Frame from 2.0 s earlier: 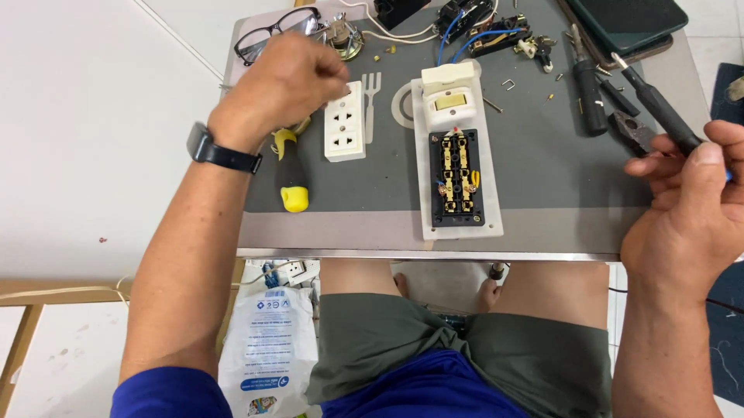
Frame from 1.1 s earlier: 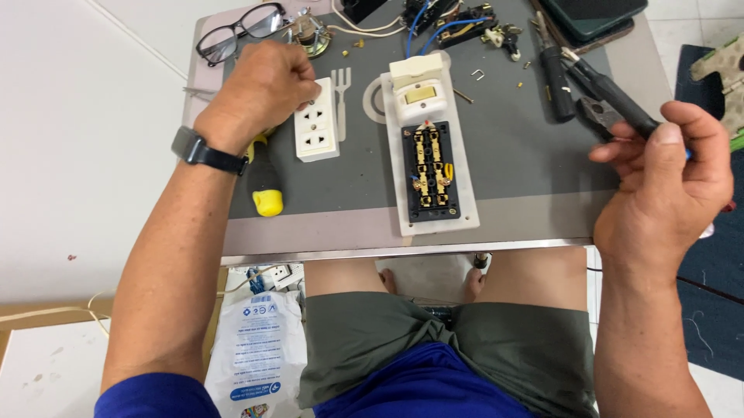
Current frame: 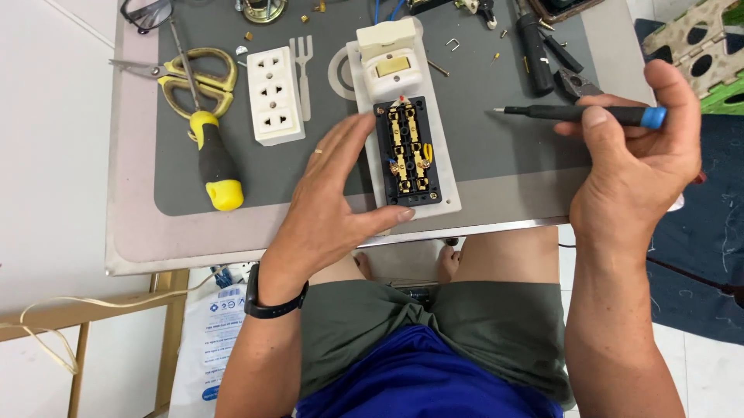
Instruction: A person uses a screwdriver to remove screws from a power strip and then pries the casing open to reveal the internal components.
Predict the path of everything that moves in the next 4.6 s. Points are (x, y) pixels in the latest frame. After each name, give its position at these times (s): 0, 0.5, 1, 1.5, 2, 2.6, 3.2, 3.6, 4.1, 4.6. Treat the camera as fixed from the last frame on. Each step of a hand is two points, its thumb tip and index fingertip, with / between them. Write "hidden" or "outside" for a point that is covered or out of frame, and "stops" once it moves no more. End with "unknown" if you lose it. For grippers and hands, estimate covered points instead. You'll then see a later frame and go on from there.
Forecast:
black screwdriver with blue cap: (578, 114) (578, 111) (485, 126) (471, 122) (436, 105) (443, 113) (444, 106) (442, 103) (441, 106) (450, 106)
left hand: (406, 213)/(371, 116) (403, 210)/(383, 136) (407, 211)/(384, 134) (407, 210)/(386, 136) (408, 207)/(400, 146) stops
right hand: (600, 111)/(655, 70) (614, 100)/(656, 59) (471, 96)/(492, 64) (453, 102)/(469, 66) (425, 91)/(406, 71) (428, 108)/(405, 74) (401, 111)/(408, 63) (402, 98)/(417, 62) (408, 94)/(410, 68) (425, 92)/(419, 68)

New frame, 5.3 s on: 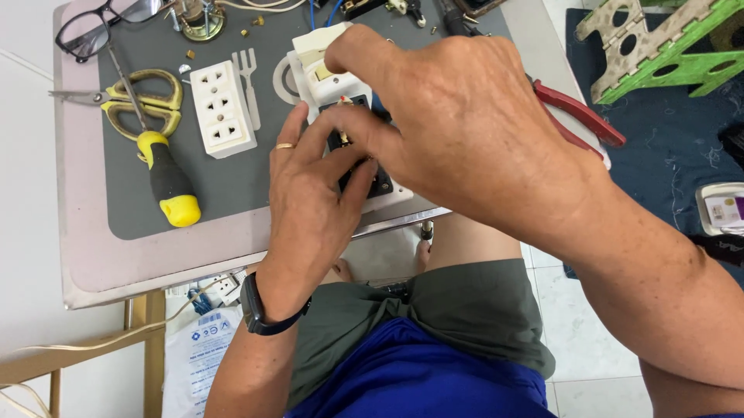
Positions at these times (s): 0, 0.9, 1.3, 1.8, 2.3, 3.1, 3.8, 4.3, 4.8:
black screwdriver with blue cap: (379, 109) (402, 98) (397, 99) (431, 110) (455, 111) (440, 120) (429, 172) (410, 139) (410, 135)
left hand: (365, 154)/(370, 162) (394, 141)/(397, 132) (398, 180)/(400, 170) (385, 172)/(366, 145) (371, 147)/(372, 152) (363, 137)/(364, 134) (390, 135)/(390, 132) (372, 149)/(380, 156) (362, 142)/(377, 152)
right hand: (336, 105)/(346, 66) (394, 90)/(369, 57) (385, 94)/(362, 59) (418, 89)/(408, 44) (462, 85)/(461, 47) (439, 125)/(437, 113) (425, 166)/(424, 169) (413, 154)/(411, 161) (405, 158)/(409, 157)

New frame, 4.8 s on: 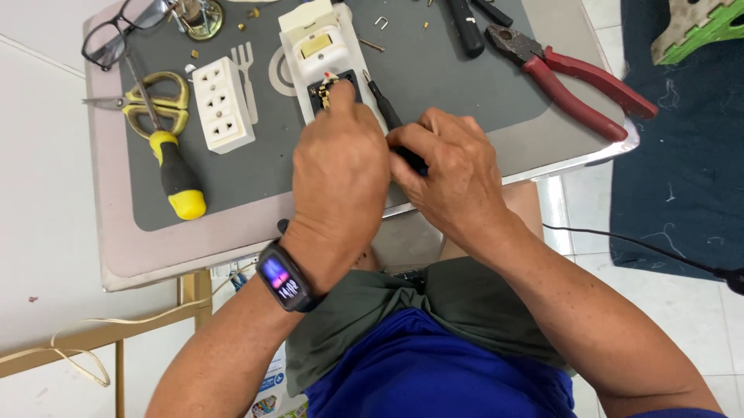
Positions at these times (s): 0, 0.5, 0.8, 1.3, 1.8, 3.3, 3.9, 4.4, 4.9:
black screwdriver with blue cap: (394, 123) (396, 123) (396, 128) (395, 126) (454, 110) (319, 103) (273, 96) (279, 86) (278, 90)
left hand: (346, 133)/(361, 143) (353, 94)/(340, 106) (361, 84)/(305, 95) (420, 34)/(394, 64) (343, 174)/(315, 120) (339, 178)/(315, 135) (345, 179)/(316, 128) stops
right hand: (390, 147)/(395, 146) (392, 147)/(394, 148) (391, 147)/(392, 146) (391, 147)/(390, 144) (459, 119)/(458, 105) (302, 64)/(307, 67) (266, 82)/(244, 65) (262, 96)/(254, 62) unknown

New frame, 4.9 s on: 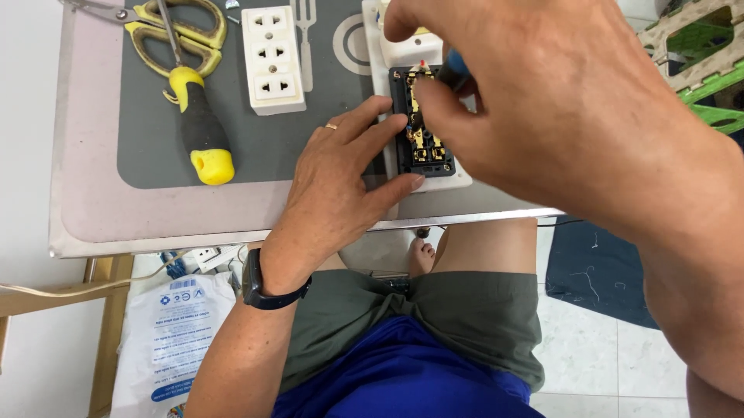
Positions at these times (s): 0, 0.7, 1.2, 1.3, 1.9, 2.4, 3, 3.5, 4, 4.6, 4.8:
black screwdriver with blue cap: (442, 71) (441, 77) (461, 73) (460, 96) (562, 106) (484, 124) (475, 122) stops
left hand: (416, 179)/(400, 119) (415, 180)/(402, 119) (416, 181)/(401, 119) (416, 181)/(401, 118) (403, 145)/(419, 121) (416, 136)/(406, 153) (421, 122)/(398, 141) (354, 102)/(364, 115) (401, 119)/(376, 135) (379, 105)/(352, 130) (359, 98)/(337, 125)

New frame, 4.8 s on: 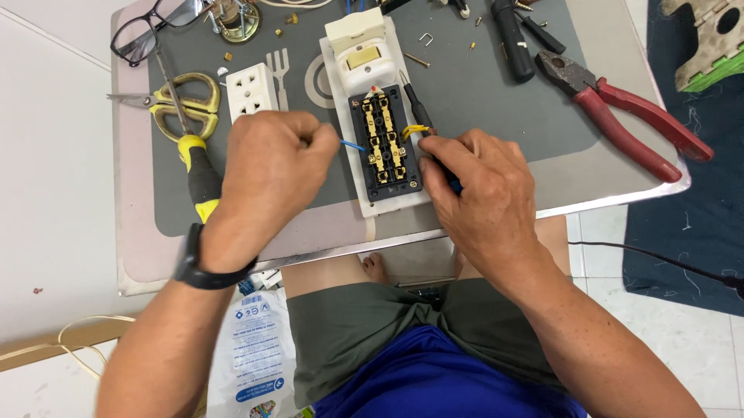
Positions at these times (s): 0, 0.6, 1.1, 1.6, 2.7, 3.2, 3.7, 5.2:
black screwdriver with blue cap: (429, 131) (432, 130) (556, 119) (456, 162) (410, 146) (411, 155) (413, 154) (408, 144)
left hand: (313, 133)/(289, 164) (264, 136)/(253, 198) (393, 193)/(374, 150) (391, 208)/(371, 145) (403, 212)/(372, 141) stops
right hand: (431, 154)/(425, 142) (432, 157)/(427, 141) (593, 101)/(608, 95) (451, 125)/(457, 102) (401, 130)/(383, 103) (387, 138)/(388, 113) (388, 133)/(392, 112) (373, 148)/(383, 112)

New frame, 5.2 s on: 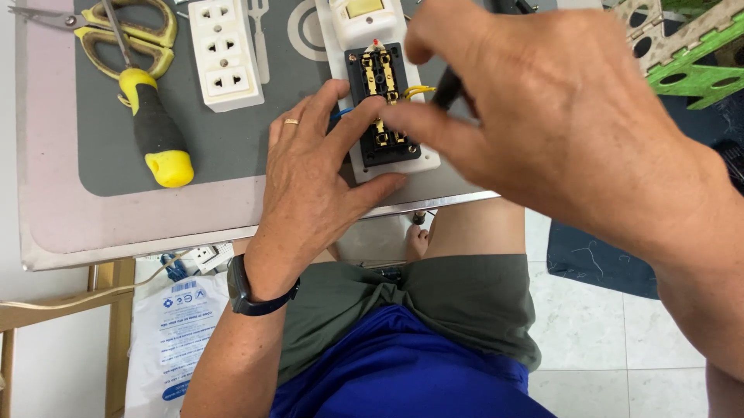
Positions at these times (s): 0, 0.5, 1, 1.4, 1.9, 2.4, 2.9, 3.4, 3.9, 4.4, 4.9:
black screwdriver with blue cap: (444, 95) (445, 108) (438, 112) (435, 110) (449, 105) (467, 125) (460, 103) (451, 100) (459, 101) (475, 104) (485, 104)
left hand: (398, 179)/(379, 103) (396, 179)/(379, 103) (397, 179)/(378, 103) (395, 180)/(378, 104) (395, 178)/(377, 104) (409, 176)/(400, 115) (415, 173)/(409, 120) (416, 175)/(411, 114) (410, 178)/(411, 113) (415, 174)/(413, 112) (418, 170)/(411, 122)
right hand: (402, 97)/(423, 55) (429, 88)/(415, 70) (433, 97)/(403, 62) (424, 99)/(404, 57) (431, 87)/(429, 57) (452, 124)/(410, 53) (405, 89)/(438, 55) (439, 71)/(415, 48) (444, 64)/(429, 31) (486, 92)/(444, 27) (477, 97)/(475, 57)

